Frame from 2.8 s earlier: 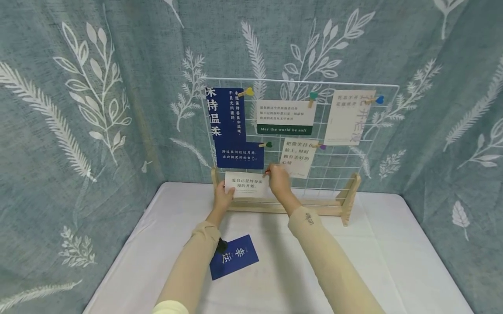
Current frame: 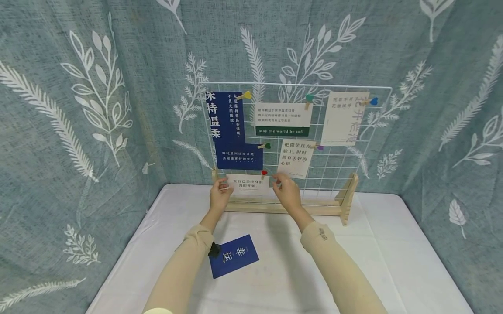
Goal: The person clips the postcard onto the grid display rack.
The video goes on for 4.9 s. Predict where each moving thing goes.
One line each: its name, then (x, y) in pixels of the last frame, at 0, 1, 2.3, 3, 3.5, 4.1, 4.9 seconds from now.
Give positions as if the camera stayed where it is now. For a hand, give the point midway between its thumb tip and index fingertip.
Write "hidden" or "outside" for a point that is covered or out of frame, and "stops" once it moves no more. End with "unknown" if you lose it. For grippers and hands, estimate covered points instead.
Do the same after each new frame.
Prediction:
left hand: (223, 181) (232, 197) (228, 233) (214, 250) (216, 253) (215, 253) (211, 243)
right hand: (263, 179) (267, 190) (288, 218) (310, 238) (310, 240) (307, 240) (310, 235)

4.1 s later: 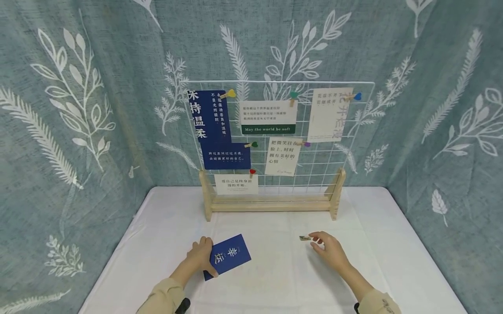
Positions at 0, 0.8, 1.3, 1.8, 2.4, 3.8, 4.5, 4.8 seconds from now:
dark blue postcard with two large Chinese characters: (226, 256) (222, 252) (222, 252) (223, 251) (225, 250) (239, 229) stops
left hand: (206, 257) (201, 247) (201, 247) unknown

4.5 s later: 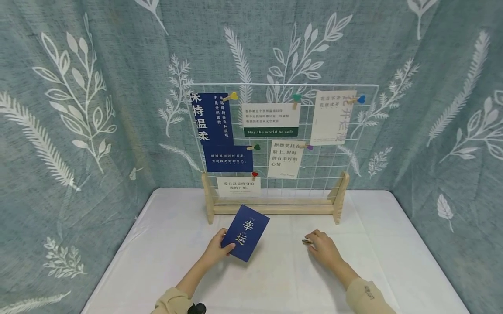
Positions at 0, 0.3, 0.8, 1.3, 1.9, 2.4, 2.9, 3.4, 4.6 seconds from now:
dark blue postcard with two large Chinese characters: (244, 233) (244, 233) (245, 234) (245, 236) (246, 236) (249, 235) (258, 236) (269, 236) (289, 229)
wooden clip with teal decoration: (307, 242) (307, 241) (307, 242) (306, 241) (312, 238) (316, 237) (314, 239) (312, 243) (324, 230)
left hand: (224, 238) (224, 238) (224, 240) (224, 241) (226, 241) (229, 241) (236, 243) (246, 242) (266, 234)
right hand: (295, 240) (295, 239) (294, 241) (294, 240) (299, 236) (302, 235) (302, 237) (301, 242) (309, 227)

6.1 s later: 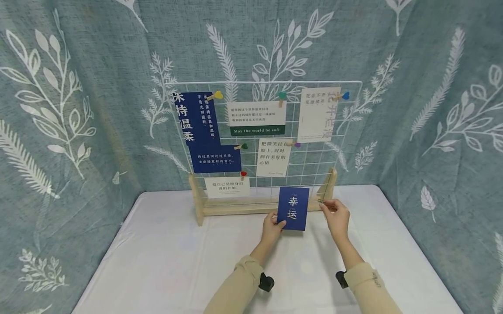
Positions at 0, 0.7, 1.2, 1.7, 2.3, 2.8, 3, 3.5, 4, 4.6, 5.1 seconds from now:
dark blue postcard with two large Chinese characters: (292, 208) (298, 197) (304, 187) (307, 180) (304, 179) (303, 178) (305, 179) (306, 180) (304, 177) stops
wooden clip with teal decoration: (321, 201) (324, 183) (329, 171) (330, 163) (331, 158) (326, 160) (326, 159) (323, 161) stops
left hand: (273, 216) (278, 204) (282, 194) (283, 187) (281, 186) (282, 187) (283, 187) (285, 187) (282, 183) (279, 187) (276, 191)
right hand: (309, 200) (315, 182) (319, 171) (322, 161) (323, 156) (320, 158) (318, 157) (314, 156) stops

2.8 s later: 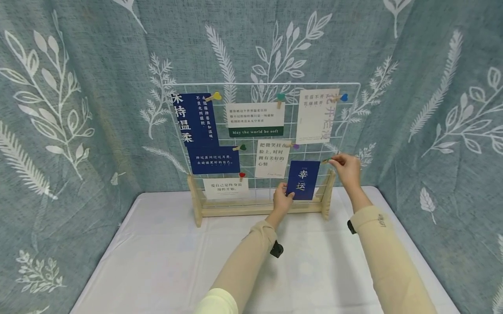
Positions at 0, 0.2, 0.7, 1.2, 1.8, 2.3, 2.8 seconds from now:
left hand: (281, 188) (283, 188) (284, 188) (282, 184) (278, 188) (275, 192) (267, 193)

